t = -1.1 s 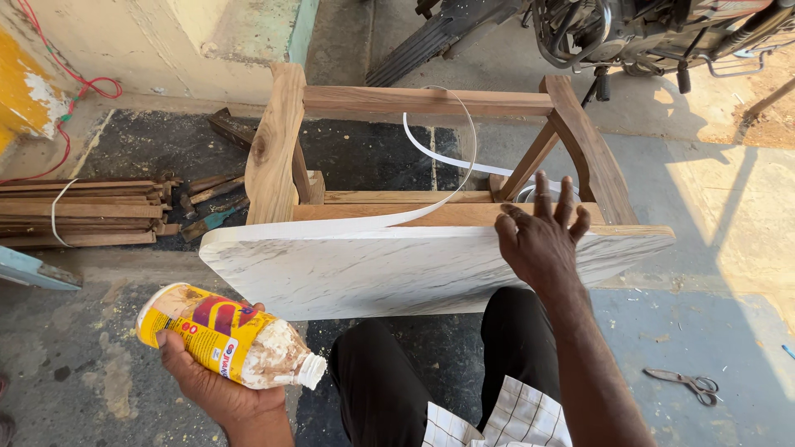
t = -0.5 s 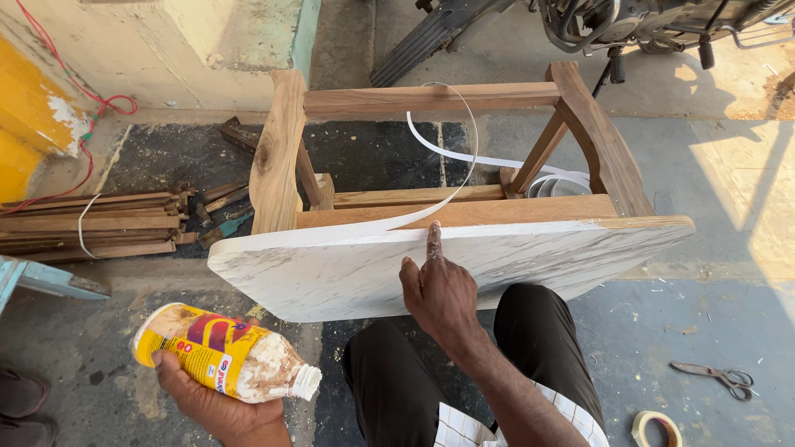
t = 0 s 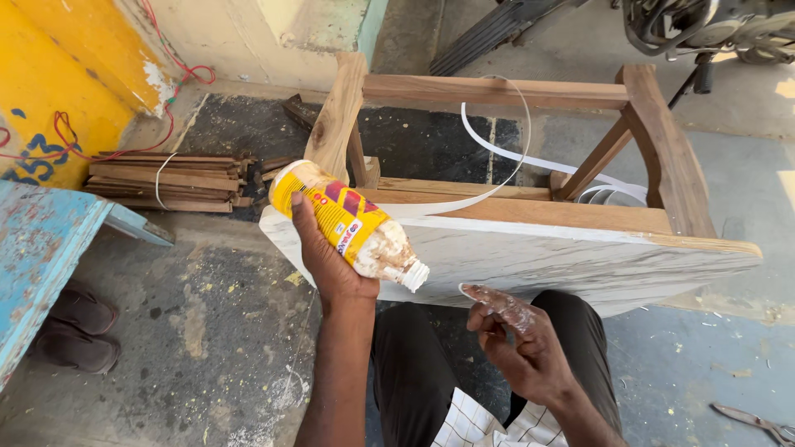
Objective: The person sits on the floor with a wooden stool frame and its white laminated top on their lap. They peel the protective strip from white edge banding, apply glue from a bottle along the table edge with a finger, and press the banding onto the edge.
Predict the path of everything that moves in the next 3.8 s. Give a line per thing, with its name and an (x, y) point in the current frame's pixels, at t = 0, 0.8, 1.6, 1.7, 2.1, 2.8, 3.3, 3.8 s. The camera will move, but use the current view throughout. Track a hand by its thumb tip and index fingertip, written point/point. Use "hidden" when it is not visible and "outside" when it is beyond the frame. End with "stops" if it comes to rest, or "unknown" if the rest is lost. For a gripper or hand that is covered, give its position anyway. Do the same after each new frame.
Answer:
glue bottle with yellow label: (345, 223) (465, 170) (429, 202) (423, 206) (421, 212) (410, 212) (382, 215) (434, 185)
left hand: (289, 202)/(317, 183) (437, 141)/(445, 134) (395, 176)/(404, 161) (389, 181)/(396, 163) (390, 184)/(392, 169) (376, 184)/(383, 165) (344, 190)/(352, 170) (394, 153)/(407, 143)
right hand: (494, 339)/(465, 289) (554, 315)/(527, 256) (691, 261)/(657, 230) (704, 263)/(703, 217) (602, 279)/(620, 234) (583, 292)/(601, 239) (523, 280)/(548, 236) (565, 333)/(543, 270)

